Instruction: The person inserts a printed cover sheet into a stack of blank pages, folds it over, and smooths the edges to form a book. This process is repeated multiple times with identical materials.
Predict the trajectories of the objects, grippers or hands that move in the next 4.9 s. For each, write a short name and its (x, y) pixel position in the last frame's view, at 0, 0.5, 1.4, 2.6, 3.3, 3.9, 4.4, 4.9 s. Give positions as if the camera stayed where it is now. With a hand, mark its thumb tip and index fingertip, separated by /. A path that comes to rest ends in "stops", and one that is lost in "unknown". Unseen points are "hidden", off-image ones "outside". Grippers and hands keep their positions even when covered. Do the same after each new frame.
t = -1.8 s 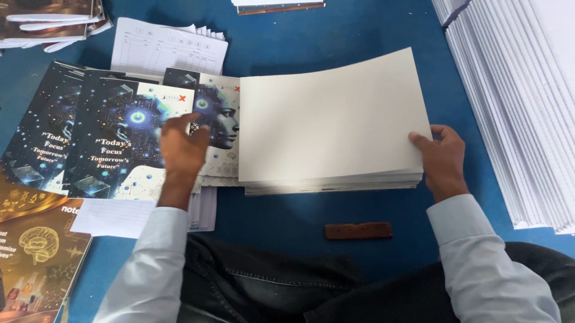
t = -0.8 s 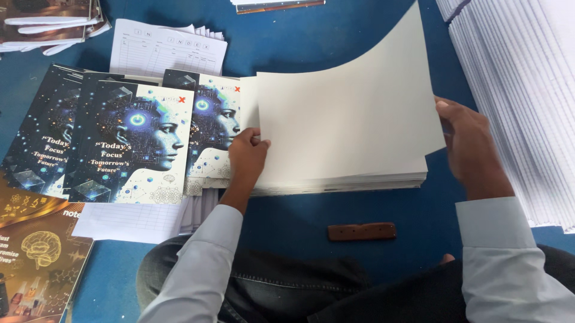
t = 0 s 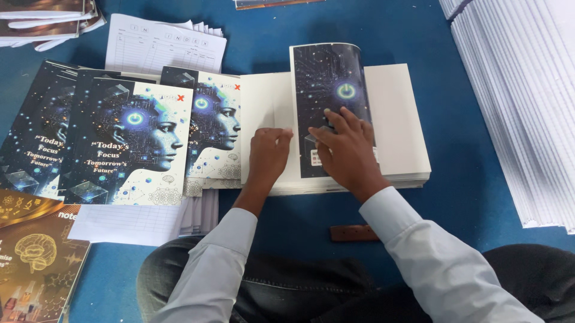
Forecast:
printed cover sheet with white reverse: (331, 108) (323, 108) (319, 117) (324, 120) stops
brown wooden creasing block: (356, 233) (356, 233) (356, 233) (356, 233) (360, 234) (356, 164) (363, 143) (362, 84)
left hand: (290, 131)/(290, 135) (295, 138)/(277, 151) (289, 142)/(276, 142) (309, 146)/(304, 132) (312, 154)/(325, 109) (314, 151)/(326, 110) stops
right hand: (320, 144)/(311, 130) (331, 122)/(343, 88) (321, 127)/(337, 91) (332, 121)/(344, 102) (362, 233)/(356, 223) (364, 165)/(348, 152) (366, 153)/(359, 135) (363, 94)/(363, 75)

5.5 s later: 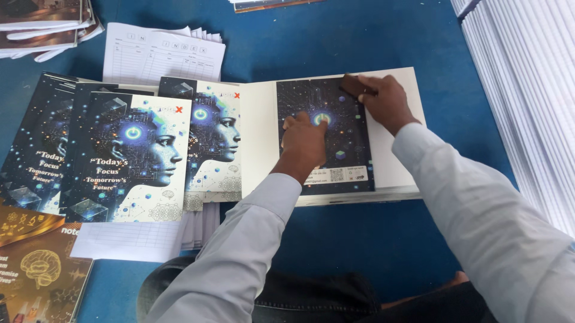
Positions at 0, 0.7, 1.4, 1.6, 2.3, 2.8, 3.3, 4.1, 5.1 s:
printed cover sheet with white reverse: (324, 134) (326, 136) (327, 139) (329, 139) (322, 122) (223, 108) (132, 140) (187, 153) (199, 141)
brown wooden creasing block: (361, 88) (368, 181) (374, 226) stops
printed cover sheet with white reverse: (385, 148) (385, 148) (385, 148) (385, 148) (385, 148) (385, 148) (385, 148) (341, 155) (357, 150)
left hand: (316, 159)/(324, 121) (315, 156)/(327, 123) (315, 156)/(313, 134) (315, 157)/(314, 144) (357, 138)/(326, 121) (166, 132)/(166, 116) (84, 165)/(88, 148) (242, 148)/(230, 135) (260, 157)/(256, 146)
right hand: (362, 95)/(361, 74) (367, 188)/(357, 168) (363, 180)/(376, 169) (362, 178)/(378, 165) (394, 146)/(353, 152) (392, 143)/(376, 151) (405, 160)/(444, 147) (419, 149)/(438, 140) (459, 133)/(456, 119)

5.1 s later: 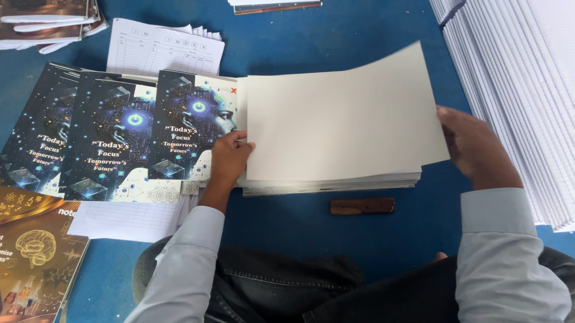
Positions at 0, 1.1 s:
printed cover sheet with white reverse: (341, 121) (305, 112)
left hand: (253, 144)/(250, 135) (277, 135)/(272, 147)
right hand: (437, 120)/(435, 109) (304, 149)/(303, 122)

